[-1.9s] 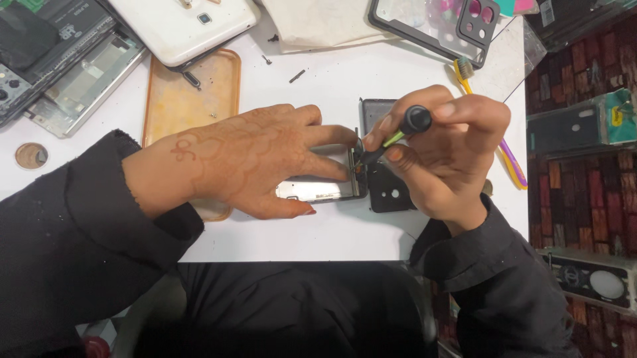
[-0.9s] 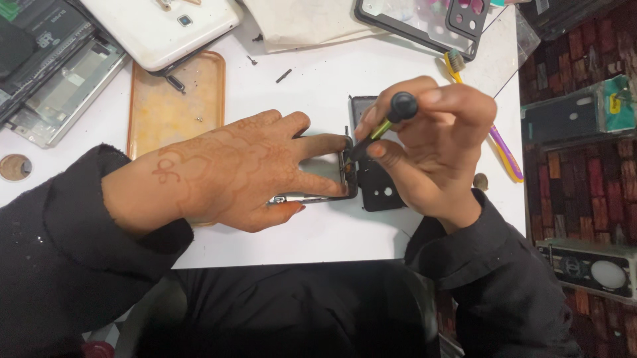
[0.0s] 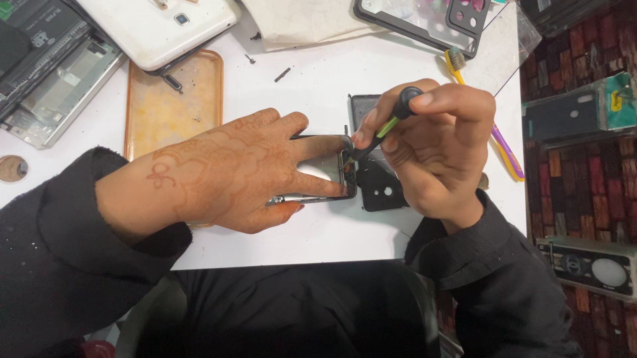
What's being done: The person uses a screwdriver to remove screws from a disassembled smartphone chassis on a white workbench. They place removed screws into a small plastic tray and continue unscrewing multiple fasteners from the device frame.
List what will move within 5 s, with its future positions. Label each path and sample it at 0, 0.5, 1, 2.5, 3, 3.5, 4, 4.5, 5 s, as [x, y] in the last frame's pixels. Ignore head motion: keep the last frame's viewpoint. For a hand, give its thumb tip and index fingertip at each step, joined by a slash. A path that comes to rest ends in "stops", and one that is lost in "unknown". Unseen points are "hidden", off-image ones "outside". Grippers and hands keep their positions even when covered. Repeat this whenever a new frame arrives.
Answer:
black and green screwdriver: [385, 127] [383, 130] [383, 131] [382, 125] [381, 122] [377, 123] [381, 124] [373, 130] [363, 152]
left hand: [297, 206]/[345, 199] [295, 207]/[343, 199] [295, 206]/[344, 199] [309, 209]/[338, 178] [306, 209]/[339, 179] [306, 211]/[339, 178] [307, 209]/[341, 177] [309, 210]/[339, 176] [309, 210]/[334, 174]
right hand: [384, 131]/[408, 100] [381, 133]/[412, 103] [381, 135]/[414, 104] [374, 133]/[409, 89] [374, 135]/[408, 93] [367, 149]/[406, 99] [379, 136]/[410, 100] [365, 153]/[383, 84] [351, 169]/[351, 122]

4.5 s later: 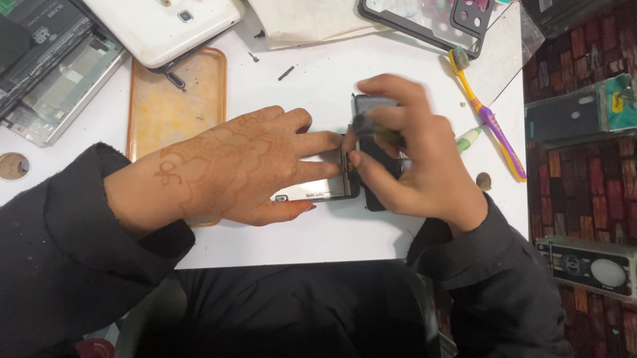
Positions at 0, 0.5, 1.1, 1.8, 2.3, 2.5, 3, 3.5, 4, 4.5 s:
black and green screwdriver: [376, 129] [365, 152] [369, 163] [367, 175] [403, 132] [404, 115] [330, 97] [303, 132] [331, 132] [314, 148]
tiny screw: hidden hidden [334, 161] [329, 155] [202, 114] [202, 114] [202, 114] hidden hidden hidden
left hand: [311, 210]/[341, 175] [311, 210]/[336, 174] [323, 164]/[335, 160] [314, 161]/[319, 154] [153, 109]/[156, 110] [163, 108]/[164, 108] [169, 105]/[172, 107] [239, 145]/[217, 119] [265, 163]/[240, 130] [264, 159]/[241, 133]
right hand: [368, 152]/[386, 83] [353, 168]/[354, 121] [363, 154]/[372, 145] [343, 157]/[380, 151] [404, 138]/[415, 114] [406, 132]/[426, 83] [309, 119]/[356, 63] [298, 157]/[303, 109] [302, 162]/[363, 100] [290, 171]/[335, 121]

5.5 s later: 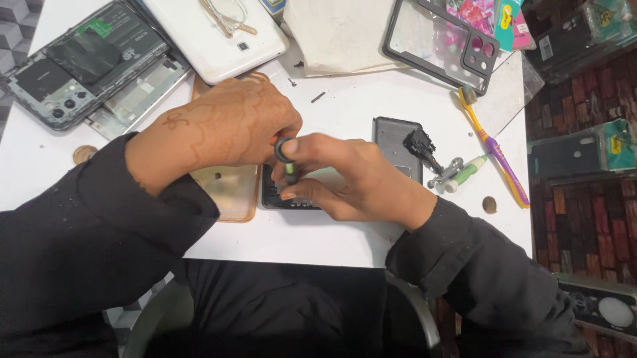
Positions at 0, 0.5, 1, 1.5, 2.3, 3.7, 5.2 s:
black and green screwdriver: [289, 165] [301, 153] [300, 170] [309, 175] [313, 171] [309, 170] [303, 159]
phone chassis with silver plate: [318, 179] [318, 181] [317, 181] [308, 163] [315, 179] stops
black phone back cover: [398, 165] [398, 165] [398, 165] [398, 165] [398, 165] [398, 165] [402, 147]
left hand: [278, 157]/[276, 143] [280, 175]/[289, 155] [284, 176]/[270, 151] [279, 181]/[293, 146] [284, 171]/[316, 156] [253, 155]/[257, 135] [294, 200]/[295, 176]
right hand: [288, 197]/[286, 147] [288, 188]/[307, 130] [294, 185]/[309, 146] [307, 178]/[319, 158] [298, 197]/[320, 158] [303, 189]/[320, 149] [384, 132]/[388, 100]

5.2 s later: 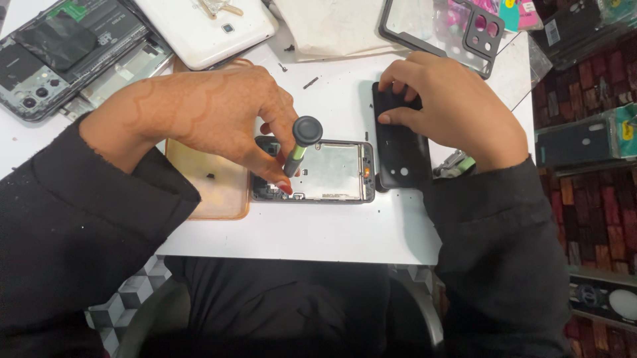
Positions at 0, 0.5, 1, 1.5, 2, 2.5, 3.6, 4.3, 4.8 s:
black and green screwdriver: [299, 151] [300, 155] [300, 155] [292, 157] [297, 159] [310, 168] [305, 148] [295, 164] [303, 153]
black phone back cover: [402, 136] [399, 149] [402, 136] [399, 139] [396, 146] stops
left hand: [289, 193]/[291, 169] [290, 194]/[283, 171] [289, 195]/[284, 172] [287, 197]/[287, 174] [287, 196]/[287, 173] [277, 197]/[279, 176] [272, 180]/[292, 156] [269, 181]/[277, 170] [278, 173]/[290, 173]
right hand: [384, 122]/[387, 88] [380, 141]/[387, 101] [404, 132]/[413, 97] [416, 179]/[425, 143] [383, 148]/[405, 126] [276, 199]/[300, 159] [311, 157]/[325, 129] [303, 174]/[302, 144] [304, 168]/[313, 141]

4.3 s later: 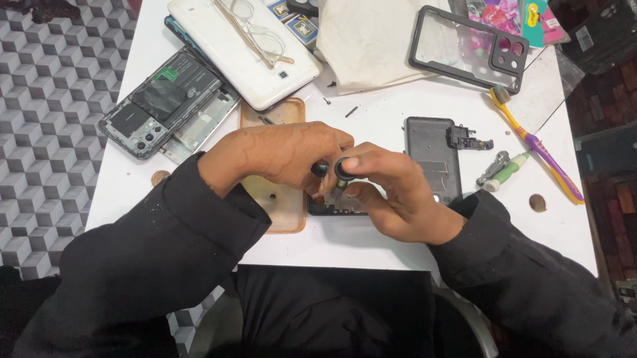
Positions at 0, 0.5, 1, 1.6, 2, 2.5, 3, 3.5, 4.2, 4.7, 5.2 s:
black and green screwdriver: [340, 182] [347, 172] [346, 175] [351, 174] [352, 173] [351, 175] [351, 174] [353, 174] [352, 174] [354, 180] [349, 184]
left hand: [313, 200]/[320, 190] [320, 192]/[331, 192] [321, 190]/[338, 176] [317, 198]/[334, 194] [316, 197]/[328, 191] [316, 201]/[324, 195] [322, 197]/[331, 194] [318, 205]/[324, 198] [323, 203]/[329, 197] [314, 202]/[324, 196] [322, 214]/[331, 187]
right hand: [346, 191]/[348, 164] [347, 186]/[357, 161] [340, 196]/[351, 163] [352, 186]/[368, 160] [354, 186]/[370, 159] [354, 184]/[358, 167] [358, 184]/[361, 163] [360, 184]/[361, 162] [358, 182]/[360, 161] [340, 204]/[357, 174] [330, 212]/[354, 172]

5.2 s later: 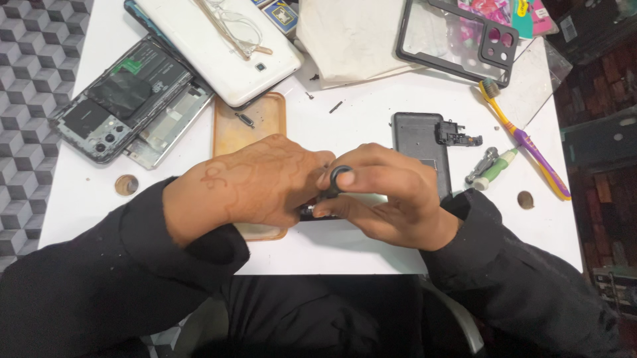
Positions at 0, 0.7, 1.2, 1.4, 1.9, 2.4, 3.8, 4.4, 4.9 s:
black and green screwdriver: [334, 185] [343, 175] [338, 162] [337, 162] [339, 155] [342, 156] [347, 157] stops
left hand: [308, 214]/[316, 185] [294, 201]/[310, 183] [279, 220]/[277, 188] [278, 217]/[274, 186] [285, 217]/[282, 181] [302, 239]/[327, 166] [306, 235]/[324, 182] [307, 235]/[316, 187] [310, 216]/[317, 185]
right hand: [315, 213]/[339, 174] [349, 186]/[365, 157] [341, 182]/[353, 140] [332, 186]/[351, 143] [333, 176]/[353, 126] [343, 174]/[358, 130] [337, 181]/[361, 134] [335, 183]/[358, 137] [340, 180]/[361, 135]

